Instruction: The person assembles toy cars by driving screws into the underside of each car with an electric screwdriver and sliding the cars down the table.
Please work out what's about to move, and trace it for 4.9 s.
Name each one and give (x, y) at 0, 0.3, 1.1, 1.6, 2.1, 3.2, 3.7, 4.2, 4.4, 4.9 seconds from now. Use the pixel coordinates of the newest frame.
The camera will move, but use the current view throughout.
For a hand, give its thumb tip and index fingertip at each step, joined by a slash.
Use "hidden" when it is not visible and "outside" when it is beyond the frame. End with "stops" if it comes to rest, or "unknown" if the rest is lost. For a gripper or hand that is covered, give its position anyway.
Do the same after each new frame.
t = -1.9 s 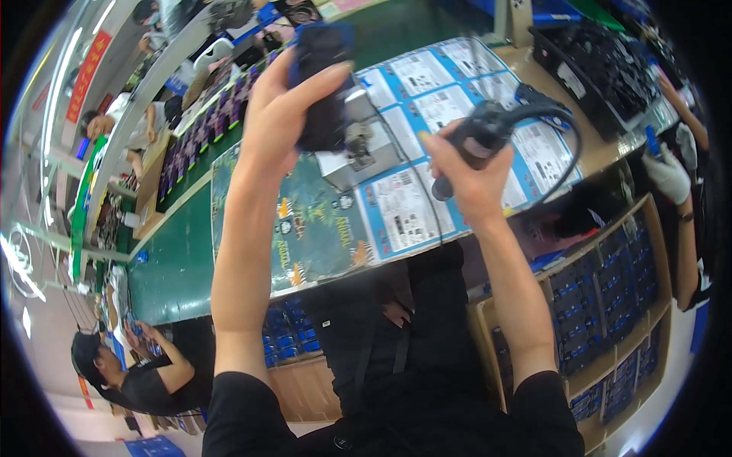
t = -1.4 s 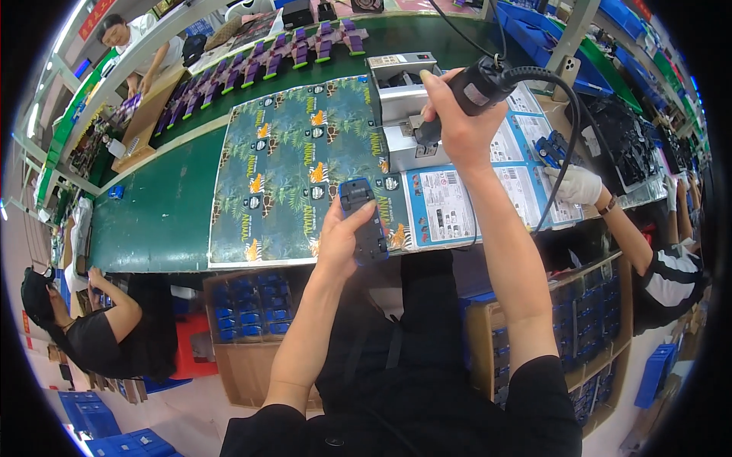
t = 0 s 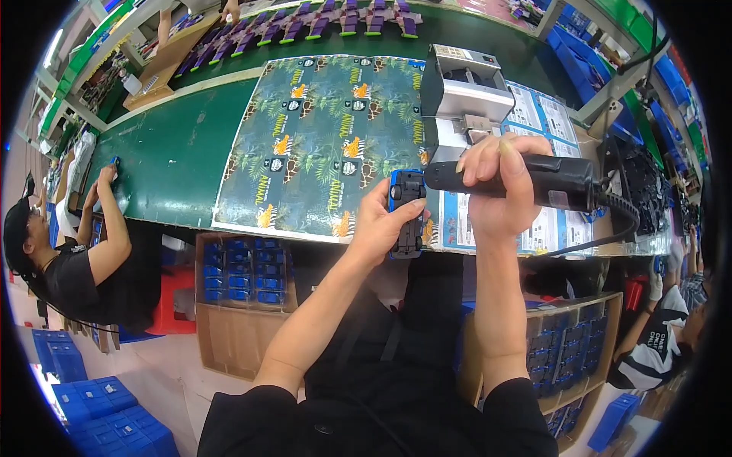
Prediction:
black electric screwdriver: (515, 179) (513, 187) (495, 186) (513, 193) (567, 125) (533, 202) (494, 234) (483, 241) (482, 241) (524, 248)
blue toy car with black underside: (406, 213) (410, 215) (411, 218) (410, 217) (407, 203) (407, 195) (408, 197) (412, 197) (412, 199) (401, 163)
left hand: (422, 203)/(420, 188) (426, 207)/(423, 191) (429, 213)/(426, 193) (429, 210)/(425, 195) (419, 205)/(415, 179) (421, 197)/(417, 175) (424, 199)/(419, 178) (427, 198)/(421, 178) (426, 198)/(420, 178) (403, 167)/(411, 160)
right hand: (500, 153)/(506, 146) (508, 166)/(512, 163) (493, 189)/(502, 173) (510, 185)/(513, 177) (552, 94)/(550, 94) (544, 170)/(528, 172) (496, 219)/(495, 211) (448, 253)/(470, 231) (456, 254)/(474, 231) (543, 251)/(536, 224)

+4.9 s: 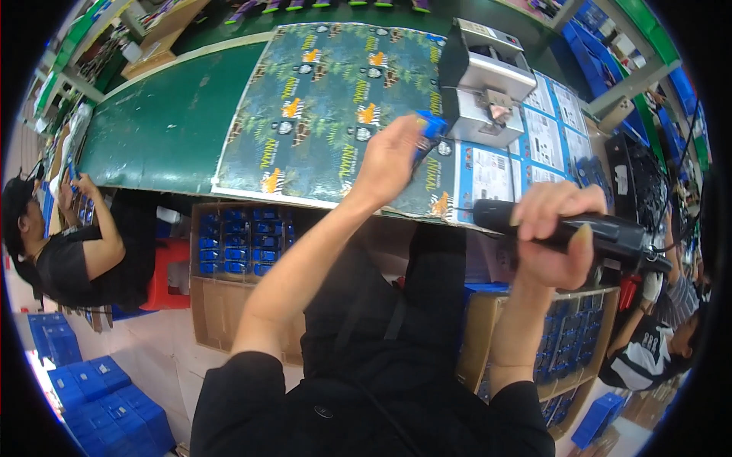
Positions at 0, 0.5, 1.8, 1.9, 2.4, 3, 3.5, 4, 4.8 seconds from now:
black electric screwdriver: (557, 228) (560, 191) (614, 262) (612, 268) (613, 227) (580, 116) (561, 78) (549, 155) (526, 166)
blue toy car with black underside: (426, 135) (209, 123) hidden hidden hidden hidden hidden hidden hidden
blue toy car with black underside: (586, 174) hidden (588, 212) (591, 212) (419, 146) (410, 171) (414, 177) (416, 181) (419, 188)
left hand: (429, 138)/(434, 133) (248, 165)/(241, 109) (579, 210)/(568, 186) (580, 216)/(572, 187) (417, 126)/(419, 107) (413, 151)/(414, 152) (419, 162)/(417, 156) (432, 170)/(428, 158) (439, 179)/(435, 169)
right hand: (576, 232)/(569, 206) (563, 168)/(562, 169) (586, 268)/(597, 253) (590, 270)/(599, 256) (628, 210)/(622, 202) (567, 81)/(573, 86) (532, 54)/(535, 65) (552, 131)/(553, 124) (522, 152)/(527, 152)

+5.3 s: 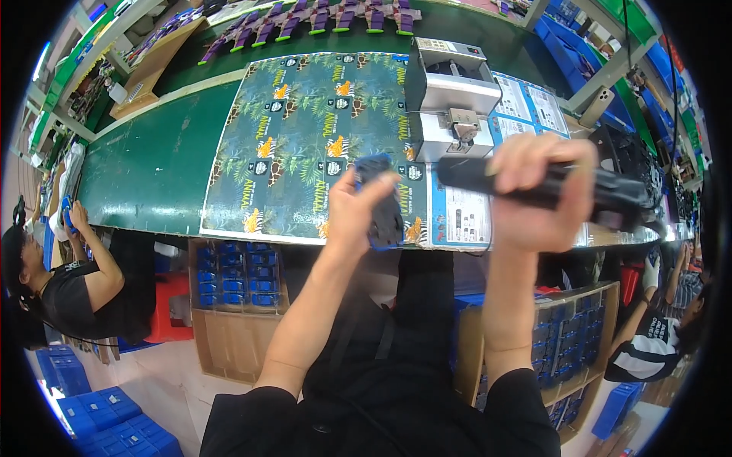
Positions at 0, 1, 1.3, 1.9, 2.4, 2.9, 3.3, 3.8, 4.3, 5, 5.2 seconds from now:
black electric screwdriver: (540, 186) (526, 204) (487, 224) (474, 226) (461, 237) (479, 239) (540, 213) (552, 192) (565, 241) (590, 257) (596, 257)
blue toy car with black underside: (380, 202) (387, 200) (378, 203) (365, 193) (358, 195) (358, 213) (291, 197) (123, 148) hidden hidden hidden
blue toy car with black underside: (583, 180) (583, 180) (583, 180) (583, 180) (583, 180) (583, 180) (583, 180) (583, 180) (583, 180) (597, 168) (553, 135)
left hand: (393, 183)/(387, 170) (407, 191)/(396, 163) (407, 192)/(396, 162) (405, 191)/(396, 163) (417, 194)/(411, 160) (416, 177)/(416, 162) (333, 217)/(335, 159) (272, 202)/(254, 163) (548, 165)/(553, 154) (593, 176)/(589, 148) (555, 145)/(547, 116)
right hand: (568, 166)/(555, 157) (540, 169)/(526, 172) (485, 206)/(477, 203) (462, 226)/(471, 208) (457, 268)/(462, 230) (490, 243)/(482, 220) (553, 193)/(548, 192) (552, 166)/(550, 169) (530, 246)/(543, 233) (567, 255)/(576, 240) (592, 241)/(594, 234)

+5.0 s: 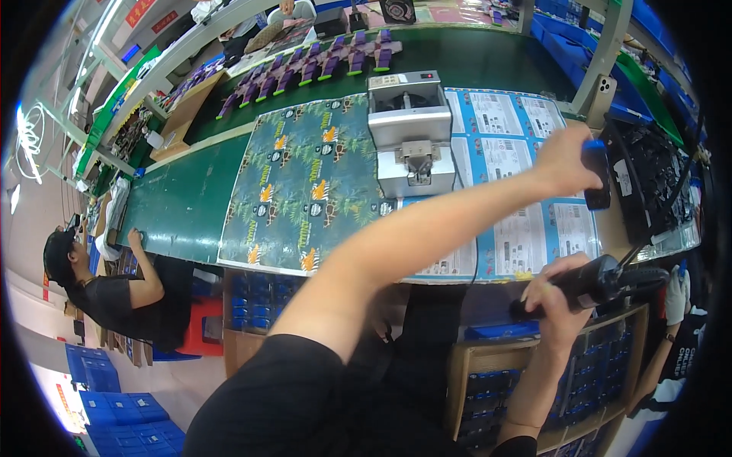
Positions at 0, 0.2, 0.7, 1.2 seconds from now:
black electric screwdriver: (572, 288) (574, 289) (438, 233) (438, 218)
blue toy car with black underside: (596, 174) (480, 148) (344, 228) (356, 235)
left hand: (594, 185)/(586, 152) (486, 160)/(482, 128) (330, 201)/(352, 206) (354, 215)/(365, 212)
right hand: (537, 288)/(555, 268) (567, 269)/(574, 260) (421, 206)/(434, 201) (425, 193)/(438, 187)

